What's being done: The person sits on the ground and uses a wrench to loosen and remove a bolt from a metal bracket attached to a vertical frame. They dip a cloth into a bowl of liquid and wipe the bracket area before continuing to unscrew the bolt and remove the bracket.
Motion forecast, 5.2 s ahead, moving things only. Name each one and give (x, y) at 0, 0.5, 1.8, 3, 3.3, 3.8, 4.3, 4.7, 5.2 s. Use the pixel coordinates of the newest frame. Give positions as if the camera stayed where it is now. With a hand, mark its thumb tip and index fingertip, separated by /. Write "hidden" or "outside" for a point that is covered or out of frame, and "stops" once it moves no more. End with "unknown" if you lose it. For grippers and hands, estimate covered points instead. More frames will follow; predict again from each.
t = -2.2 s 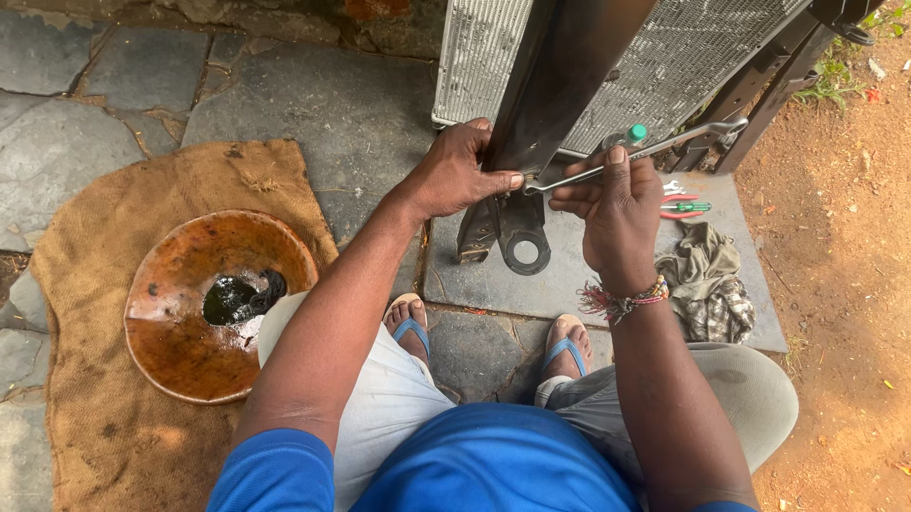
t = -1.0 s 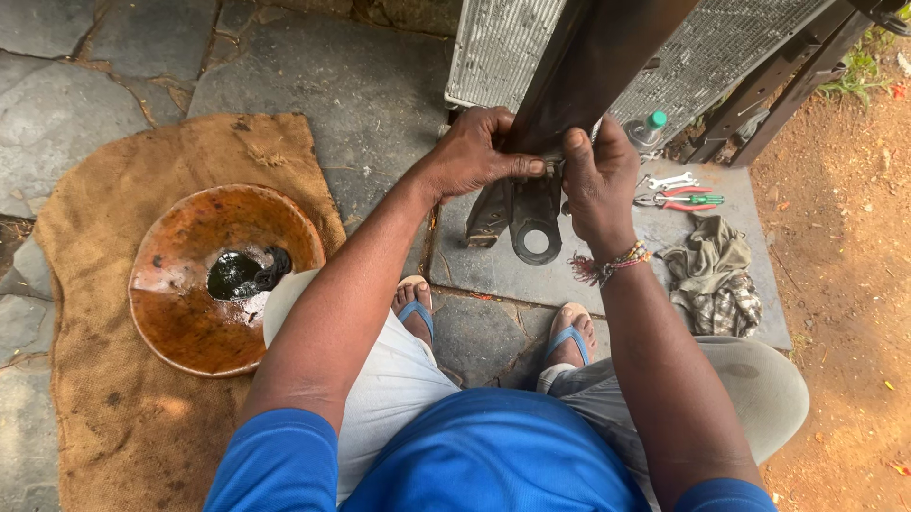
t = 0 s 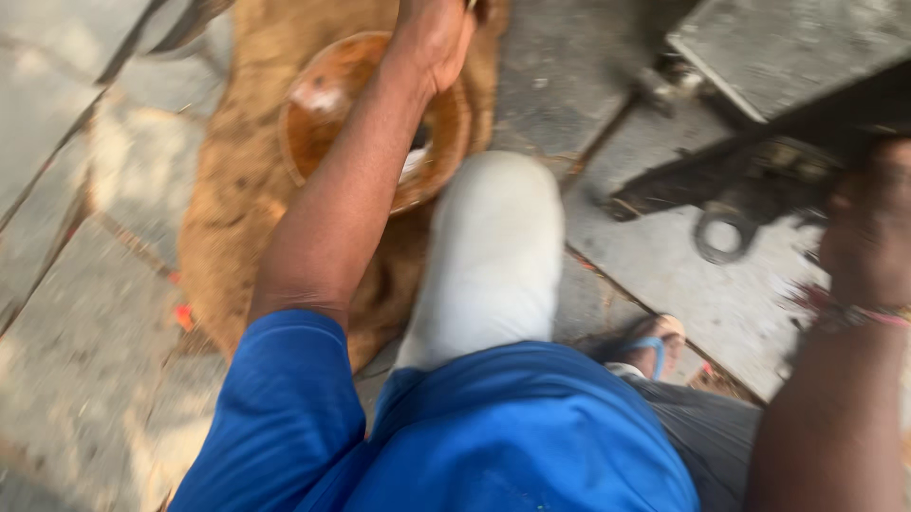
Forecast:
small metal bolt: (801, 181) (801, 181) (801, 181) (792, 175) (784, 178) (788, 169) (783, 173) (787, 171) (780, 173)
left hand: outside (330, 164)/(359, 176) (791, 193)/(801, 172) (787, 165)/(798, 143) stops
right hand: (857, 154)/(872, 166) (780, 196)/(794, 201) outside outside/(881, 183) outside outside/(907, 182) outside outside/(876, 174) outside

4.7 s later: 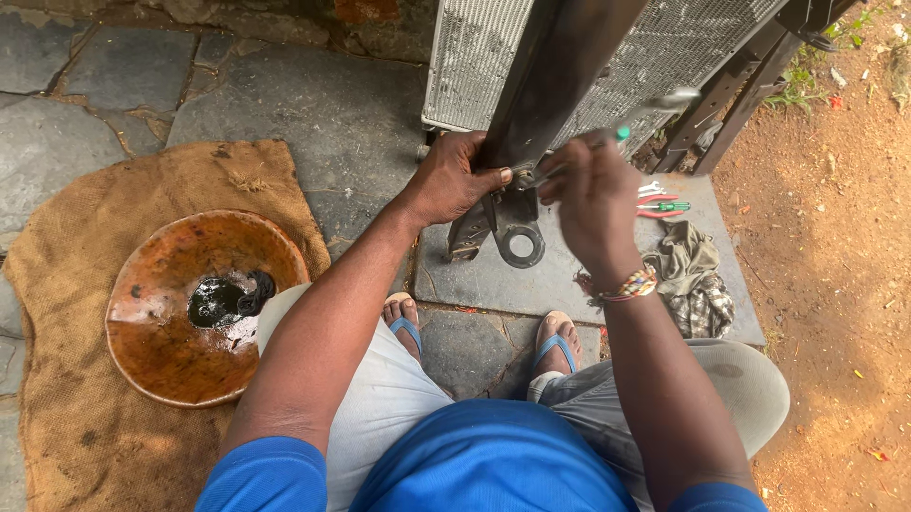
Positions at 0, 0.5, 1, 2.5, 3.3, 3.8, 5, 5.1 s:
long silver ring wrench: (609, 139) (627, 153) (546, 144) (610, 134) (621, 152) (605, 138) (622, 146) (622, 143)
right hand: (566, 144)/(557, 159) (621, 145)/(597, 159) (533, 156)/(538, 161) (565, 140)/(557, 153) (621, 142)/(597, 156) (564, 148)/(556, 158) (614, 138)/(591, 153) (611, 132)/(589, 148)

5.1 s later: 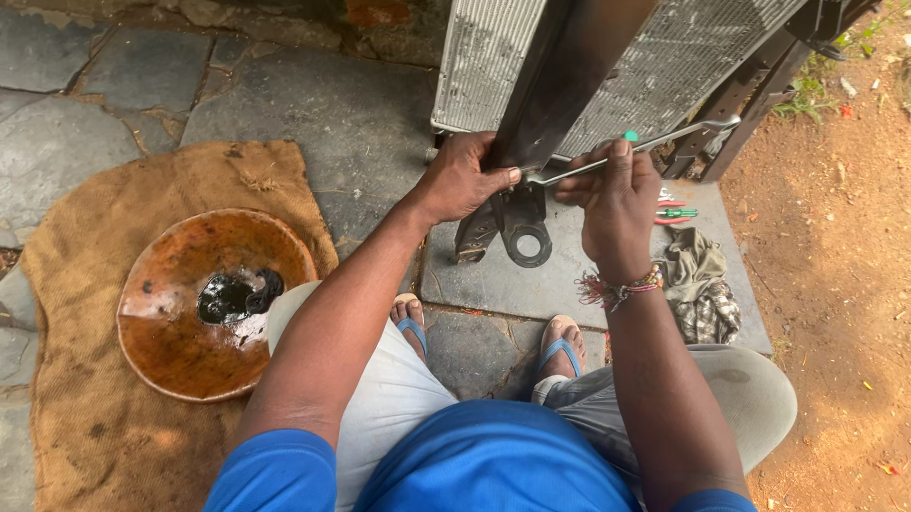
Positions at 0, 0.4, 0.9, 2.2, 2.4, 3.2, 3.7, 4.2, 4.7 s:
long silver ring wrench: (633, 149) (542, 150) (631, 154) (530, 153) (642, 147) (599, 140) (640, 150) (592, 138) (637, 137)
right hand: (623, 139)/(600, 154) (534, 160)/(544, 163) (628, 141)/(604, 154) (531, 162)/(539, 162) (609, 146)/(592, 162) (569, 147)/(562, 165) (623, 147)/(603, 159) (567, 146)/(565, 158) (592, 152)/(575, 168)

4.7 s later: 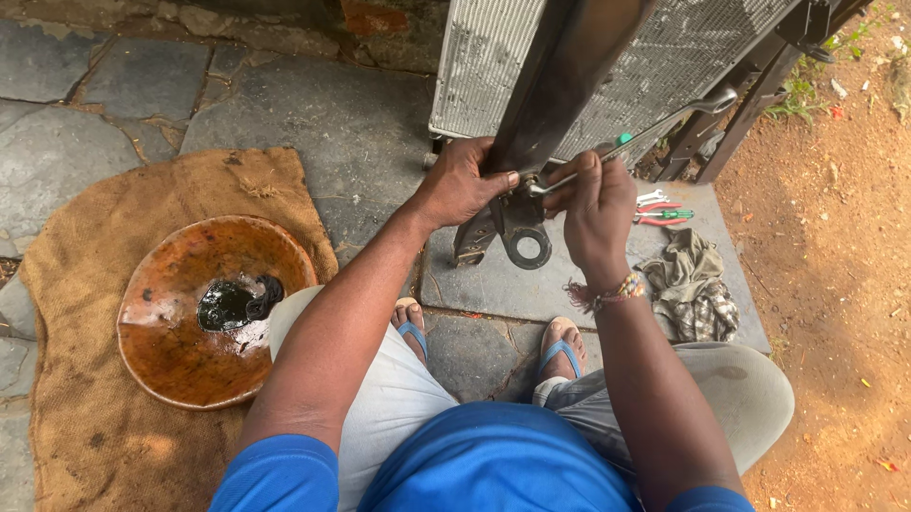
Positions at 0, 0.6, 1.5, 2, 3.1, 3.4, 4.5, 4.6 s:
long silver ring wrench: (629, 142) (558, 147) (581, 150) (624, 162) (621, 145) (549, 143) (587, 145) (537, 152)
right hand: (586, 158)/(570, 173) (536, 169)/(539, 180) (545, 165)/(542, 178) (599, 156)/(578, 167) (576, 151)/(563, 167) (535, 164)/(538, 172) (546, 166)/(547, 174) (535, 169)/(543, 170)

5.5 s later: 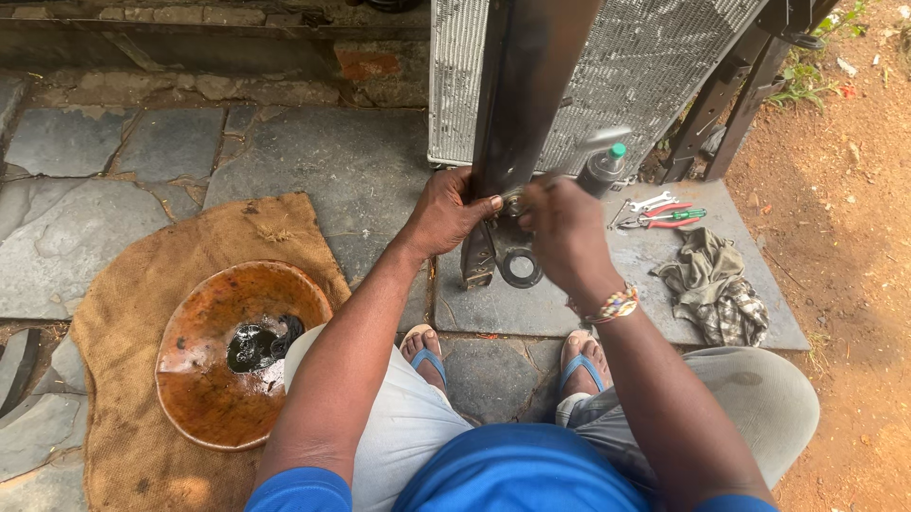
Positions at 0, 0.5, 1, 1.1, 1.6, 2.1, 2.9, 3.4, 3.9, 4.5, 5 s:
long silver ring wrench: (567, 168) (606, 181) (536, 173) (562, 170) (608, 176) (612, 177) (556, 169) (605, 181) (539, 165) (605, 176) (594, 165)
right hand: (530, 193)/(532, 198) (584, 181)/(567, 192) (520, 195)/(523, 201) (531, 192)/(531, 202) (576, 178)/(561, 191) (569, 183)/(557, 196) (526, 190)/(530, 202) (584, 183)/(567, 193) (523, 186)/(531, 195) (579, 176)/(564, 187) (549, 182)/(543, 195)

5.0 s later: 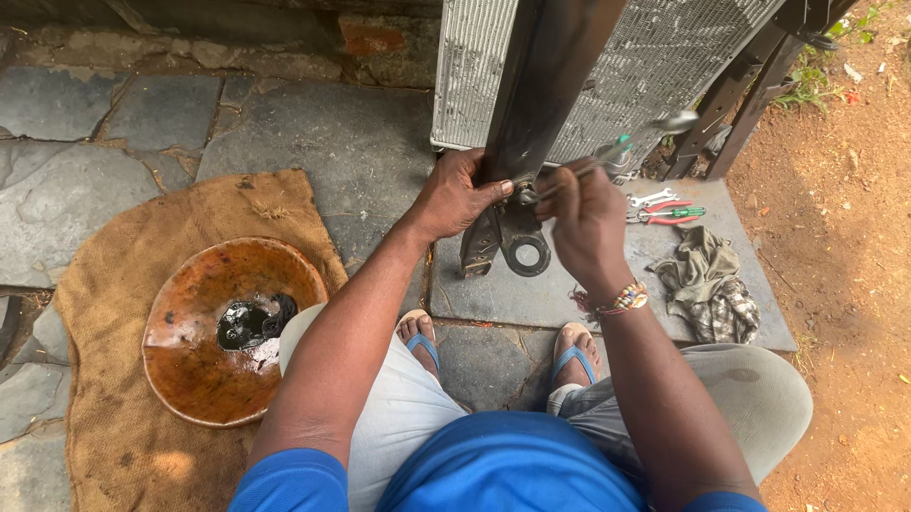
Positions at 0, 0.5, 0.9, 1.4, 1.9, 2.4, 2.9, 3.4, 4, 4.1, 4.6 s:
long silver ring wrench: (609, 155) (621, 165) (564, 156) (609, 155) (597, 159) (621, 163) (617, 148) (621, 171) (625, 156) (624, 158) (619, 152)
right hand: (562, 170)/(555, 183) (586, 167)/(571, 175) (539, 178)/(542, 178) (572, 160)/(560, 175) (563, 171)/(557, 183) (588, 164)/(572, 177) (563, 165)/(559, 179) (597, 170)/(580, 180) (576, 169)/(569, 182) (589, 166)/(573, 177) (575, 162)/(565, 176)

